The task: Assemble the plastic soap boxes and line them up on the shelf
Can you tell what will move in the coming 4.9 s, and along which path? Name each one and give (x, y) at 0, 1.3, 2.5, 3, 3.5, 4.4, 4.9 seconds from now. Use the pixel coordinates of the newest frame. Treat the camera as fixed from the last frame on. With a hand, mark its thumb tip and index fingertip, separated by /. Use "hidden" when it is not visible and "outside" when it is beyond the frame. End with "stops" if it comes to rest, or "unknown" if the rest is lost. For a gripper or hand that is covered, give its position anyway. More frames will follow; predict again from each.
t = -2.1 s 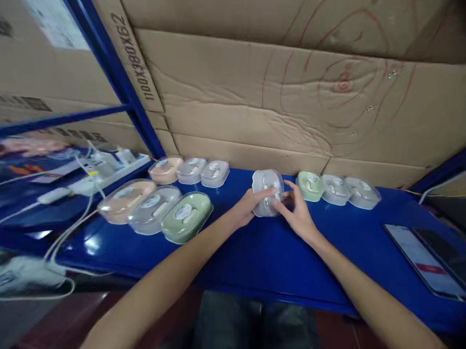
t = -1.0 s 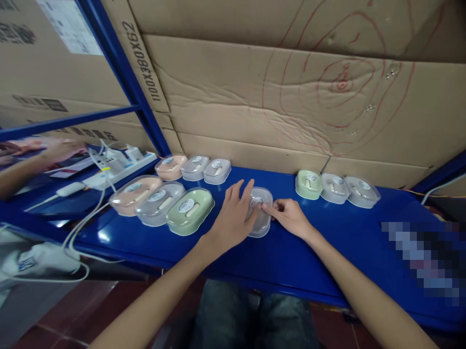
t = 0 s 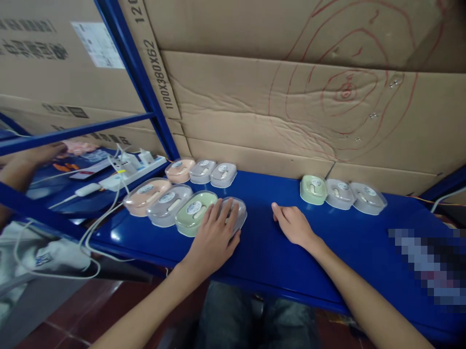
grey slotted soap box insert: (223, 174) (236, 173) (285, 192) (282, 186) (280, 185) (262, 177) (291, 184)
clear soap box lid: (223, 173) (236, 171) (286, 190) (283, 185) (305, 190) (286, 198) hidden
left hand: (237, 228)/(242, 205) (266, 179)/(253, 177) (268, 172)/(268, 171) (269, 173)/(285, 175) (267, 170)/(282, 173) (244, 169)/(257, 163) unknown
right hand: (271, 203)/(276, 224) (281, 196)/(280, 214) (281, 201)/(290, 185) (280, 201)/(293, 187) (315, 183)/(304, 182) (280, 203)/(287, 188) (289, 194)/(293, 177)

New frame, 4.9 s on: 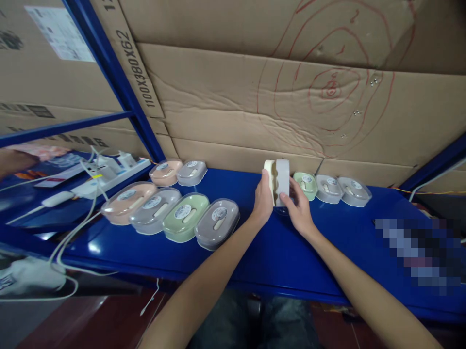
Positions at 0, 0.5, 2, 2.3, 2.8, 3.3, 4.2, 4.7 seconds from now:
grey slotted soap box insert: (282, 181) (277, 191) (280, 190) (292, 175) (275, 183) (271, 183) (258, 182) (272, 186)
clear soap box lid: hidden hidden hidden (280, 197) hidden hidden (282, 195) (275, 185)
cream soap box base: (249, 177) (250, 175) (256, 181) (256, 180) (262, 184) hidden hidden hidden
right hand: (281, 192)/(283, 174) (272, 202)/(280, 192) (274, 199)/(274, 190) (291, 186)/(293, 171) (272, 200)/(271, 178) (269, 203)/(267, 183) (275, 200)/(277, 185) (279, 198)/(284, 173)

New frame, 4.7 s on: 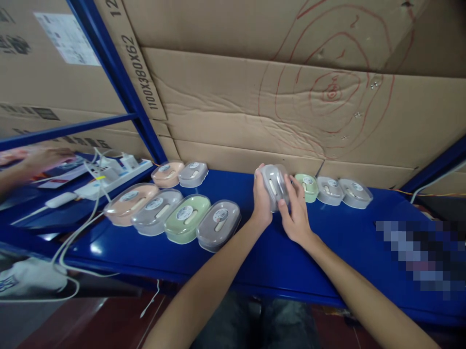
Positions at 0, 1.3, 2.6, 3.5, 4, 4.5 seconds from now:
clear soap box lid: (276, 186) (289, 189) (293, 184) (283, 184) stops
left hand: (257, 169)/(264, 166) (261, 169)/(272, 173) (283, 180)/(275, 176) (262, 172)/(277, 171) unknown
right hand: (280, 200)/(285, 175) (283, 198)/(289, 175) (297, 190)/(296, 173) (276, 200)/(282, 177) stops

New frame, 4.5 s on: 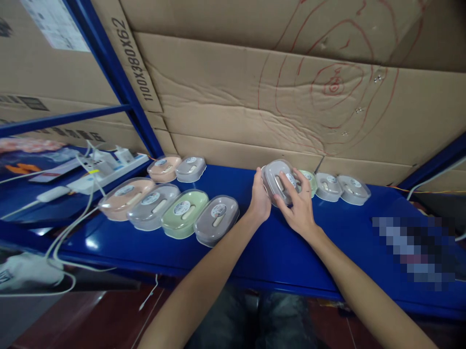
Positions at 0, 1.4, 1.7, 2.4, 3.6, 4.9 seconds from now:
grey slotted soap box insert: (280, 182) (277, 181) (279, 181) (274, 185) (281, 190) (280, 195)
clear soap box lid: (282, 180) (278, 180) (280, 180) (274, 183) (281, 189) (280, 193)
right hand: (276, 195)/(280, 172) (289, 181)/(283, 177) (289, 182)/(288, 168) (289, 182)/(283, 173) (287, 183)/(286, 189) (282, 185)/(285, 192)

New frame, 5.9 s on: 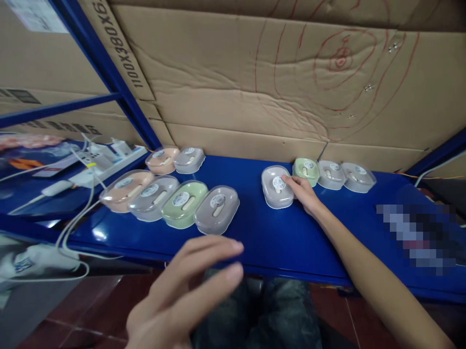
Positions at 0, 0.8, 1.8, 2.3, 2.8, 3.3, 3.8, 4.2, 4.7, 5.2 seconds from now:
grey soap box with clear lid: (217, 209) (229, 206) (248, 166) (259, 167) stops
grey slotted soap box insert: (277, 186) (266, 198) (270, 170) (271, 169) (271, 169) (271, 169) (275, 169) (283, 171) stops
clear soap box lid: (277, 184) (266, 196) (270, 168) (271, 167) (271, 167) (271, 167) (275, 167) (283, 169) stops
green soap box with clear lid: (184, 204) (198, 200) (225, 163) (236, 166) stops
grey soap box with clear lid: (154, 197) (154, 197) (154, 197) (154, 193) (193, 193) (221, 191) (199, 162) (210, 165) stops
left hand: (220, 314)/(234, 258) (221, 225)/(222, 199) (246, 177)/(243, 159) (190, 185)/(176, 167) (202, 206)/(202, 183) (228, 201)/(229, 179) (211, 173)/(210, 155) (223, 172)/(219, 158) (223, 172)/(219, 158) (221, 178)/(217, 159)
right hand: (281, 175)/(283, 186) (264, 196)/(270, 181) (257, 169)/(270, 158) (254, 178)/(266, 159) (255, 183)/(262, 165) (256, 183)/(262, 167) (258, 183)/(264, 167) (267, 181)/(273, 167) stops

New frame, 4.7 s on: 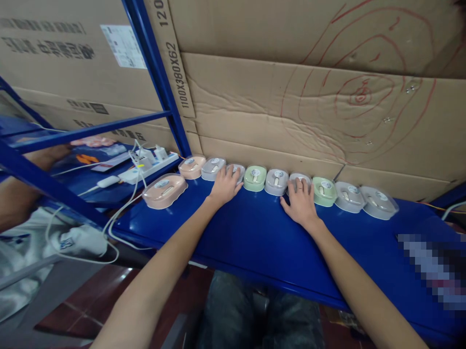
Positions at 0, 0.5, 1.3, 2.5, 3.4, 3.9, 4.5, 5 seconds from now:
peach soap box with clear lid: (164, 190) (164, 190) (164, 190) (164, 190) (164, 190) (164, 190) (171, 193) (200, 195)
left hand: (242, 183)/(240, 169) (240, 188)/(238, 170) (241, 185)/(239, 173) (240, 186)/(237, 170) (242, 188)/(241, 166) (201, 177)/(194, 163) (177, 203)/(165, 187) (204, 202)/(196, 185)

